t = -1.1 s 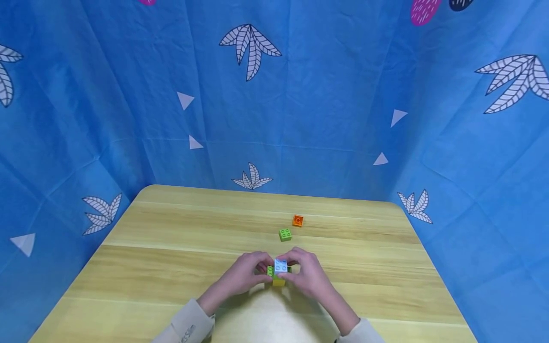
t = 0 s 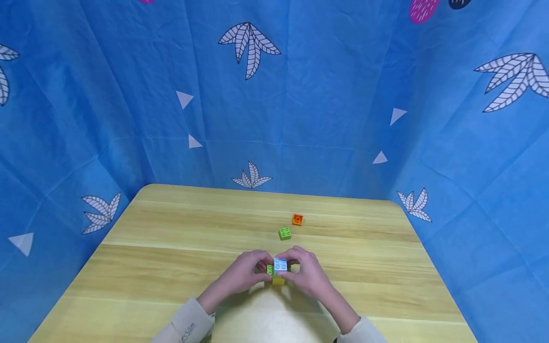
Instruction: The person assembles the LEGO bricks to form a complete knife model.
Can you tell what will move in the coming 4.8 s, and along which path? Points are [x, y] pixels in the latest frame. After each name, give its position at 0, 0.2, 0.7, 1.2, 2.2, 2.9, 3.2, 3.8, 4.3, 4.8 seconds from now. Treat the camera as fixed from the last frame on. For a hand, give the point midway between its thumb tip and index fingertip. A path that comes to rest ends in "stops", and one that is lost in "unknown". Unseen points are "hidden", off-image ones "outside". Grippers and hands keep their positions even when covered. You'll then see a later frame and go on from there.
green square LEGO brick: [285, 233] [285, 233] [285, 233] [284, 234] [287, 235] [288, 237] [287, 238] [284, 252] [283, 260] [283, 261]
right hand: [279, 266] [278, 265] [287, 240] [285, 229] [288, 234] [288, 236] [288, 238] [285, 251] [283, 258] [283, 259]

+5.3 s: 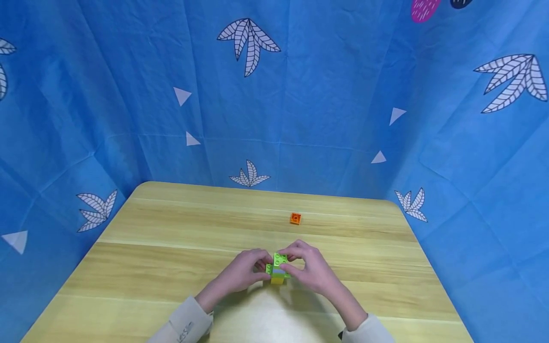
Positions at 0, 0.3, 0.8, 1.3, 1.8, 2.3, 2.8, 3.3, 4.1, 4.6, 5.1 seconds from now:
right hand: [280, 259] [280, 259] [280, 259] [280, 260] [280, 262] [280, 261] [280, 260] [279, 260] [300, 212] [292, 218] [292, 223]

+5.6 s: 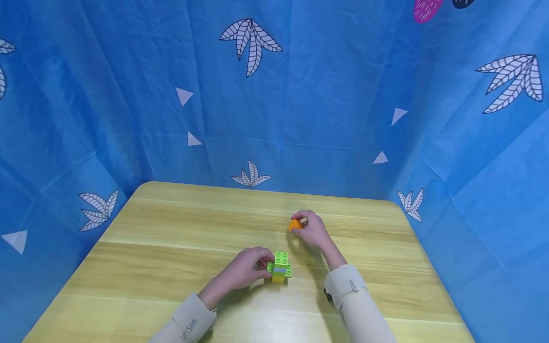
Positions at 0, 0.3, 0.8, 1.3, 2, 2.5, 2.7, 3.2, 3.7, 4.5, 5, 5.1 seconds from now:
orange curved LEGO brick: [294, 225] [294, 230] [294, 240] [290, 247] [287, 254] stops
right hand: [293, 224] [294, 229] [295, 239] [293, 247] [289, 257] [287, 258] stops

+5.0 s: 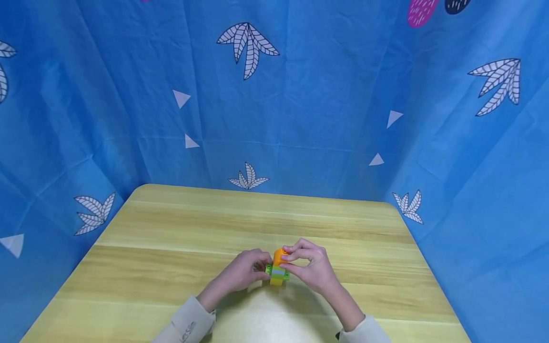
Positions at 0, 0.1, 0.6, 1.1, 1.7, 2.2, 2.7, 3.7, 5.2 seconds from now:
yellow, green and blue LEGO assembly: [277, 275] [277, 276] [277, 276] [278, 276] [277, 276] [278, 275] [278, 276] [280, 263] [279, 246]
green square LEGO brick: [278, 268] [278, 268] [278, 268] [278, 268] [278, 268] [280, 268] [280, 267] [282, 247] [281, 227]
orange curved LEGO brick: [280, 257] [280, 258] [281, 258] [280, 256] [281, 256] [280, 256] [280, 257] [283, 236] [282, 219]
left hand: [274, 272] [274, 273] [275, 273] [274, 272] [274, 273] [274, 273] [274, 273] [277, 259] [280, 241]
right hand: [283, 263] [283, 263] [284, 263] [283, 261] [286, 256] [283, 267] [283, 267] [285, 252] [283, 242]

